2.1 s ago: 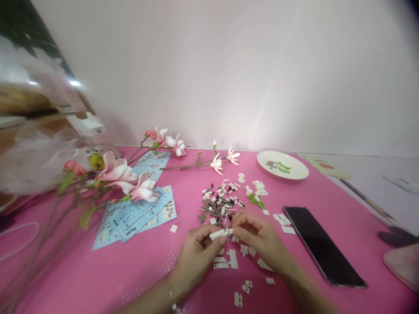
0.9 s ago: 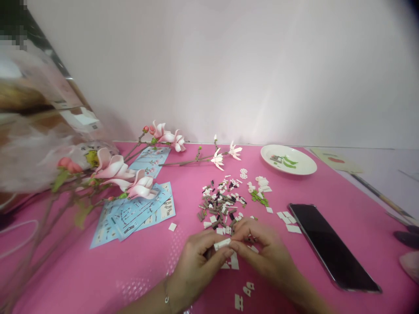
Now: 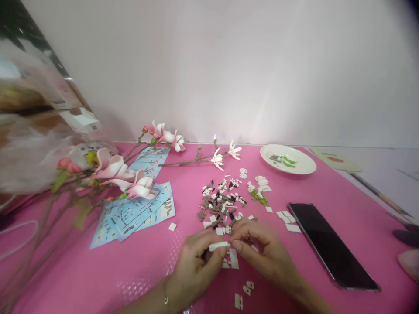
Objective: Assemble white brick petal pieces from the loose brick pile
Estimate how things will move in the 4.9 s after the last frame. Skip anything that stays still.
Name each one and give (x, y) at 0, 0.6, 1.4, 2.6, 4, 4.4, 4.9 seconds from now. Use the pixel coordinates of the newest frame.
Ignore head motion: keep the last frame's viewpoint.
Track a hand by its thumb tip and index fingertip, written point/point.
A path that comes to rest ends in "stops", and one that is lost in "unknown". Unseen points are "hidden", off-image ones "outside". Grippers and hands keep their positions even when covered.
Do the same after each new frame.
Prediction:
white brick petal piece: (219, 246) (202, 223) (209, 223) (220, 234) (218, 245) (204, 218) (202, 217)
small white brick: hidden hidden (237, 225) (230, 232) hidden hidden hidden
left hand: (226, 245)/(229, 256) (207, 222)/(210, 230) (215, 224)/(217, 229) (228, 237)/(225, 241) (228, 242)/(223, 254) (204, 214)/(208, 230) (202, 214)/(206, 226)
right hand: (233, 238)/(234, 248) (245, 221)/(246, 230) (241, 223)/(239, 230) (237, 230)/(235, 234) (230, 239)/(229, 244) (244, 214)/(241, 218) (232, 232)/(226, 232)

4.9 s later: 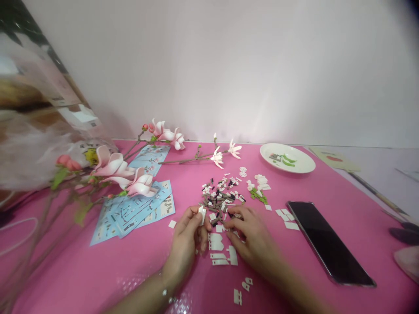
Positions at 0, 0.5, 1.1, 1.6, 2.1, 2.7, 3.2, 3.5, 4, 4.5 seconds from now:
white brick petal piece: (202, 215) (205, 215) (219, 228) (215, 232) (219, 232) (217, 234) (201, 221) (219, 232) (225, 240) (227, 233)
small white brick: (219, 229) (219, 229) (225, 231) (225, 232) (228, 232) hidden hidden hidden hidden hidden
left hand: (203, 211)/(206, 223) (205, 213)/(209, 224) (224, 227)/(221, 233) (228, 233)/(220, 240) (230, 236)/(223, 240) (227, 234)/(222, 246) (211, 217)/(206, 231) (226, 231)/(224, 244) (223, 224)/(222, 259) (213, 214)/(219, 239)
right hand: (231, 229)/(225, 229) (228, 226)/(225, 228) (232, 229)/(227, 231) (230, 229)/(229, 231) (232, 227)/(235, 237) (237, 223)/(238, 231) (256, 208)/(252, 216) (231, 236)/(226, 226) (230, 241)/(225, 233) (232, 235)/(231, 231)

